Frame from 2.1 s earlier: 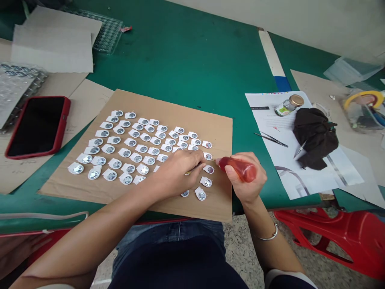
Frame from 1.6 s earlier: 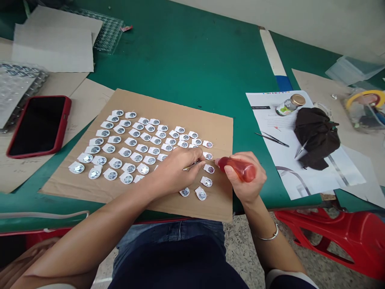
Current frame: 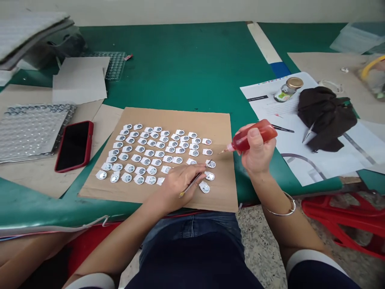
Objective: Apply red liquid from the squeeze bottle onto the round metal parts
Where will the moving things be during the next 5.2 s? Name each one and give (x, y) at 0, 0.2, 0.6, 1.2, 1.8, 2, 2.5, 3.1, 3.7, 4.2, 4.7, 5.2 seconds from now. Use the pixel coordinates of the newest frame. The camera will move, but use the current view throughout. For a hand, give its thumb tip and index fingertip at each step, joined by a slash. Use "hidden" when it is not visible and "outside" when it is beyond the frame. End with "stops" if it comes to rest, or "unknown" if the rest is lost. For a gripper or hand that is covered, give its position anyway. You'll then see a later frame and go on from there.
red squeeze bottle: (253, 136) (255, 135) (251, 136) (248, 138) (228, 147) (226, 148) (225, 149) (224, 146) (227, 145) (228, 146) (250, 161) (243, 166)
metal tweezers with yellow end: (191, 185) (195, 188) (197, 188) (201, 188) (216, 201) (217, 202) (217, 202) (216, 201) (216, 203) (214, 200) (202, 160) (197, 163)
left hand: (202, 178)/(208, 171) (203, 180)/(210, 175) (204, 182)/(210, 176) (205, 182)/(209, 179) (214, 188)/(215, 186) (214, 187)/(216, 184) (215, 188)/(217, 185) (215, 189)/(215, 188) (213, 188)/(215, 189) (208, 187)/(213, 187) (205, 164)/(207, 170) (205, 165)/(206, 170)
right hand: (250, 128)/(243, 133) (251, 128)/(244, 134) (247, 131)/(243, 133) (243, 132)/(240, 134) (213, 154)/(217, 152) (212, 154)/(216, 153) (211, 154)/(215, 151) (211, 152)/(215, 150) (213, 149)/(217, 148) (212, 151)/(218, 151) (240, 160)/(246, 151) (228, 165)/(236, 158)

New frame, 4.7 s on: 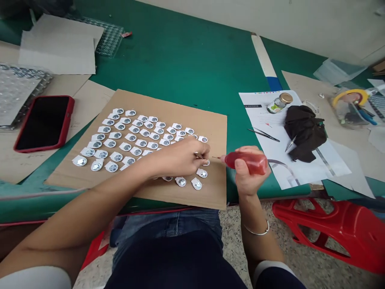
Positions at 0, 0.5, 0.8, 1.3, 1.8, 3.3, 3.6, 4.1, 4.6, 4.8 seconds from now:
red squeeze bottle: (245, 161) (237, 166) (235, 165) (236, 168) (236, 169) (232, 170) (232, 171) (230, 170) (253, 170) (260, 163)
metal tweezers with yellow end: (199, 156) (193, 158) (193, 158) (193, 157) (192, 156) (193, 154) (192, 155) (192, 154) (189, 150) (169, 146)
left hand: (202, 160)/(203, 166) (201, 161)/(202, 166) (202, 161)/(202, 165) (200, 161)/(202, 166) (199, 161)/(200, 166) (199, 159)/(200, 164) (198, 160)/(201, 164) (197, 159)/(199, 165) (201, 157)/(202, 160) (192, 150)/(193, 149)
right hand: (236, 159)/(242, 152) (223, 163)/(232, 157) (221, 164)/(231, 157) (223, 165)/(231, 159) (222, 166)/(229, 161) (218, 168)/(226, 162) (218, 168)/(226, 162) (216, 168)/(224, 161) (251, 167)/(252, 160) (267, 161)/(259, 154)

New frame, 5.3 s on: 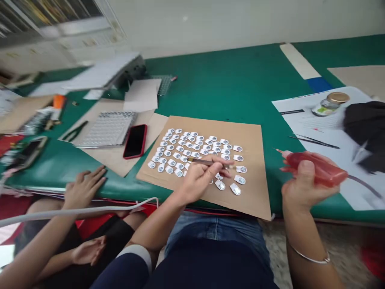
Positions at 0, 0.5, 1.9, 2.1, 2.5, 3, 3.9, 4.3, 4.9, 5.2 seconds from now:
red squeeze bottle: (314, 169) (315, 168) (313, 166) (313, 166) (312, 165) (315, 165) (284, 147) (286, 146) (293, 140) (283, 145)
metal tweezers with yellow end: (208, 163) hidden (230, 153) (231, 153) (235, 156) (231, 152) (142, 120) (155, 117) (224, 173) (224, 176)
brown cardboard sheet with rows of round metal parts: (205, 159) (205, 159) (205, 159) (205, 159) (205, 159) (205, 159) (191, 149) stops
right hand: (299, 159)/(311, 153) (310, 161)/(313, 154) (311, 162)/(313, 154) (311, 162)/(313, 153) (309, 161)/(311, 153) (316, 159)/(314, 153) (304, 133)/(285, 138) (308, 133)/(282, 137) (319, 129)/(285, 134) (290, 138)/(275, 139)

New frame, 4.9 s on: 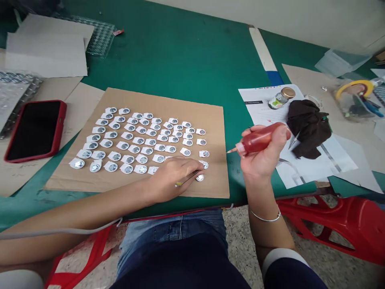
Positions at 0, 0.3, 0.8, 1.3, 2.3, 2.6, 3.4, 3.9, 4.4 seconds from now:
red squeeze bottle: (262, 139) (254, 146) (227, 152) (221, 153) (223, 150) (224, 150) (226, 153) (236, 166) (235, 162)
metal tweezers with yellow end: (188, 177) (189, 181) (195, 207) (195, 211) (194, 209) (193, 209) (193, 208) (188, 197) (187, 198)
left hand: (200, 175)/(206, 169) (196, 174)/(204, 171) (201, 182)/(201, 182) (202, 185)/(203, 181) (201, 184)/(200, 183) (201, 184)/(201, 182) (200, 184)/(201, 183) (192, 177)/(196, 182) (194, 179)/(197, 182)
right hand: (288, 130)/(255, 132) (262, 139)/(246, 139) (215, 153)/(216, 149) (209, 154)/(210, 151) (209, 150)/(212, 150) (211, 150)/(214, 150) (212, 152)/(216, 151) (221, 164)/(229, 157) (222, 160)/(227, 155)

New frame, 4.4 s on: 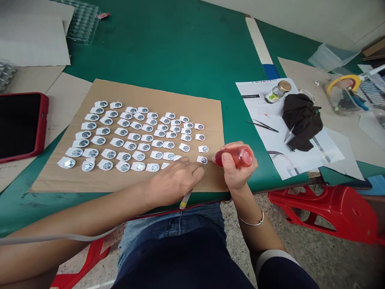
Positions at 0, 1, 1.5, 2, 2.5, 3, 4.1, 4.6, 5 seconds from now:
red squeeze bottle: (235, 157) (233, 158) (233, 158) (232, 159) (229, 158) (246, 156) (240, 162) (227, 160) (221, 160)
metal tweezers with yellow end: (188, 194) (186, 189) (183, 177) (183, 174) (182, 169) (178, 163) (178, 191) (184, 223) (185, 227)
left hand: (194, 174)/(197, 178) (192, 174)/(198, 177) (195, 170)/(199, 173) (197, 170)/(199, 172) (196, 166)/(199, 169) (196, 162)/(199, 163) (195, 183)/(193, 187) (196, 193)/(192, 196) (196, 195)/(193, 197)
right hand: (222, 154)/(227, 150) (221, 156)/(224, 152) (221, 157)/(224, 153) (219, 157)/(222, 153) (217, 157)/(219, 152) (254, 149)/(242, 148) (245, 161)/(234, 154) (219, 159)/(217, 153) (210, 160)/(210, 157)

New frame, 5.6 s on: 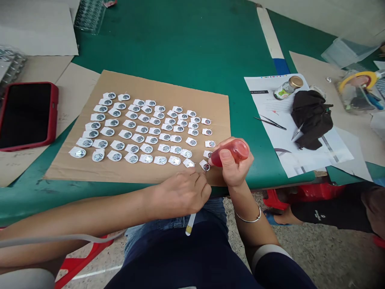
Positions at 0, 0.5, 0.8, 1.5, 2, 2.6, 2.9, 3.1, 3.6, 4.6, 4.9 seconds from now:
red squeeze bottle: (231, 153) (232, 153) (234, 153) (236, 154) (240, 164) (241, 166) (240, 165) (239, 165) (236, 167) (233, 167) (247, 165)
metal tweezers with yellow end: (192, 217) (192, 216) (191, 215) (186, 195) (186, 176) (186, 175) (187, 175) (186, 173) (185, 170) (186, 165) (185, 162)
left hand: (204, 188)/(201, 188) (205, 186)/(201, 189) (205, 185)/(199, 189) (195, 181)/(198, 187) (200, 173)/(203, 177) (202, 173)/(203, 177) (201, 172)/(202, 177) (200, 172)/(202, 175) (201, 172)/(203, 175) (199, 169)/(200, 174) (201, 168)/(201, 169)
right hand: (220, 151)/(220, 149) (222, 151)/(222, 148) (223, 150)/(223, 148) (223, 153)/(226, 151) (229, 161)/(231, 156) (231, 166)/(232, 158) (230, 165)/(231, 158) (230, 164)/(231, 158) (225, 168)/(227, 160) (222, 168)/(224, 159) (255, 164)/(244, 155)

